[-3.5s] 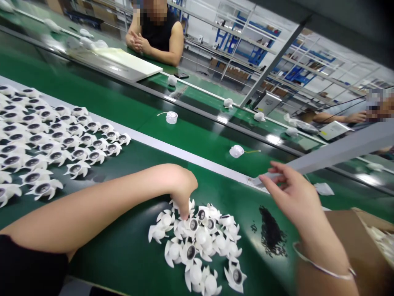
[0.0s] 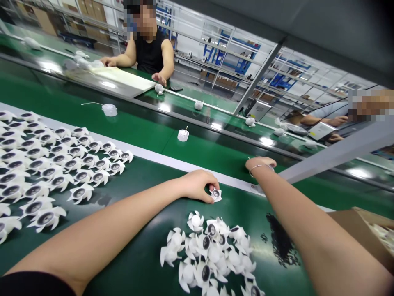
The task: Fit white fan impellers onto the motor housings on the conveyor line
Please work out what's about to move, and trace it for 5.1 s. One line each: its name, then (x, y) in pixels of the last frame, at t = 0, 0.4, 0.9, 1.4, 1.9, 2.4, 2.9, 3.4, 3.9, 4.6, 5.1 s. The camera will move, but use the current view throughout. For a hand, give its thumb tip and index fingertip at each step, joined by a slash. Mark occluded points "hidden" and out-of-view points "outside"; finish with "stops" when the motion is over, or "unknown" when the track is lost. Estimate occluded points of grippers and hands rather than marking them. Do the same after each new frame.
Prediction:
white motor housing with wire: hidden (238, 189) (231, 186) (236, 196) (203, 128) stops
white fan impeller: (196, 220) (196, 220) (196, 220) (196, 220) (199, 216) (220, 193) (221, 193) (219, 195) (217, 196) (219, 196) (215, 195)
left hand: (212, 203)/(219, 192) (220, 183)/(220, 177) (221, 187)/(221, 182) (218, 191)/(213, 186) (198, 219)/(212, 218) (221, 196)/(224, 201) (222, 205)/(231, 193) (219, 205)/(225, 188) (218, 204)/(223, 190) (220, 206)/(224, 188) (220, 207)/(226, 186)

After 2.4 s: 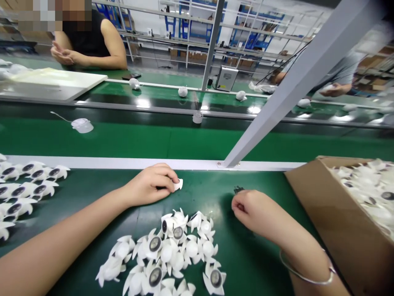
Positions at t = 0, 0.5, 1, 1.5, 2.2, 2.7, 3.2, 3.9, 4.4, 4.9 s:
white fan impeller: (177, 184) (177, 184) (178, 186) (176, 188) (178, 187) (174, 188) (107, 194) hidden hidden hidden
white fan impeller: hidden hidden hidden hidden hidden hidden hidden (165, 223) (166, 199) (168, 192)
left hand: (172, 189)/(175, 194) (173, 198)/(182, 183) (174, 199)/(180, 178) (173, 198)/(177, 180) (175, 199)/(178, 178) (173, 201)/(178, 176) (193, 295)/(192, 266) (165, 244)/(180, 217) (170, 213)/(178, 197) (168, 206)/(174, 190)
right hand: (240, 206)/(242, 216) (239, 208)/(236, 214) (186, 189)/(185, 192) (179, 186)/(181, 190) (183, 182)/(181, 185) (179, 186)/(179, 191) (164, 191)/(154, 183) (225, 190)/(223, 185) (238, 216)/(236, 216) (231, 208)/(233, 215)

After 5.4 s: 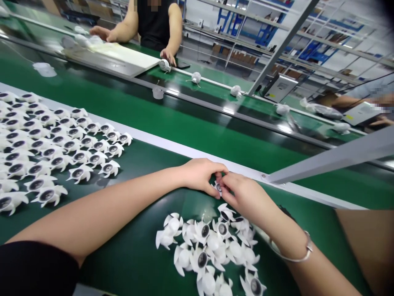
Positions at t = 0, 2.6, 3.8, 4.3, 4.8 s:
left hand: (218, 199)/(228, 178) (239, 223)/(229, 226) (65, 215)/(71, 192) (68, 192)/(38, 160) (181, 235)/(190, 208)

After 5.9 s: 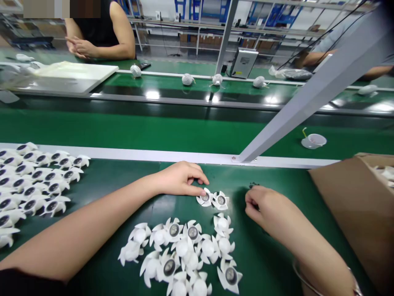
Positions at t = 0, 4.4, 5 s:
white fan impeller: (205, 197) (92, 171) (92, 171)
white fan impeller: (220, 200) (199, 193) (203, 189)
left hand: (205, 196)/(209, 186) (200, 197)/(207, 201) (201, 199)/(212, 177)

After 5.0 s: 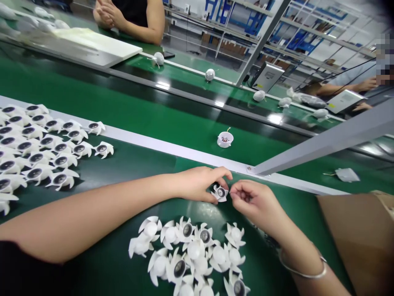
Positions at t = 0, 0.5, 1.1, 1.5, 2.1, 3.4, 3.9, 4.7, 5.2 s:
white motor housing with wire: (225, 139) (225, 139) (225, 139) (215, 138) (218, 192) (165, 122) stops
white fan impeller: (205, 236) (205, 236) (205, 236) (205, 236) (205, 236) (210, 217) (211, 205) (211, 205) (215, 199)
left hand: (216, 203)/(232, 183) (215, 202)/(232, 180) (215, 205)/(232, 180) (213, 209)/(229, 184) (227, 178)/(222, 168) (222, 215)/(226, 204) (224, 203)/(225, 199) (223, 204)/(224, 199) (225, 196)/(224, 193)
right hand: (234, 197)/(234, 201) (225, 193)/(225, 198) (224, 149)/(218, 142) (211, 142)/(212, 134) (228, 201)/(222, 195) (287, 225)/(285, 207) (255, 243)/(274, 216) (253, 243)/(269, 217) (277, 246)/(271, 244)

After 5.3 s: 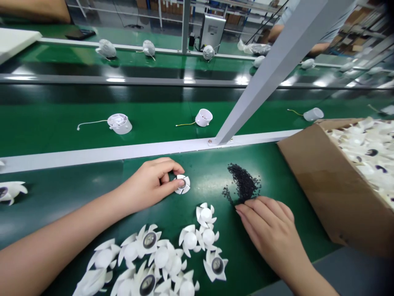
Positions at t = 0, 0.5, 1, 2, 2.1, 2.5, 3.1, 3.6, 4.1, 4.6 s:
white motor housing with wire: (204, 118) (204, 118) (204, 118) (204, 118) (204, 118) (204, 118) (200, 155) (180, 181) (183, 149) (186, 114)
white fan impeller: (149, 239) (149, 239) (149, 239) (149, 239) (149, 239) (149, 239) (149, 239) (149, 239) (150, 240) (173, 219)
left hand: (182, 182)/(183, 177) (183, 196)/(186, 179) (177, 195)/(184, 183) (179, 197)/(175, 184) (179, 197)/(177, 185) (182, 192)/(186, 187) (174, 180)/(178, 170) (182, 176)/(179, 173) (138, 255)/(159, 211) (163, 213)/(170, 207)
right hand: (244, 212)/(238, 209) (220, 194)/(218, 197) (183, 186)/(183, 188) (178, 183)/(188, 182) (178, 176)/(190, 175) (146, 130)/(132, 117) (192, 161)/(196, 152) (189, 188)/(181, 185) (200, 173)/(193, 155) (232, 185)/(230, 192)

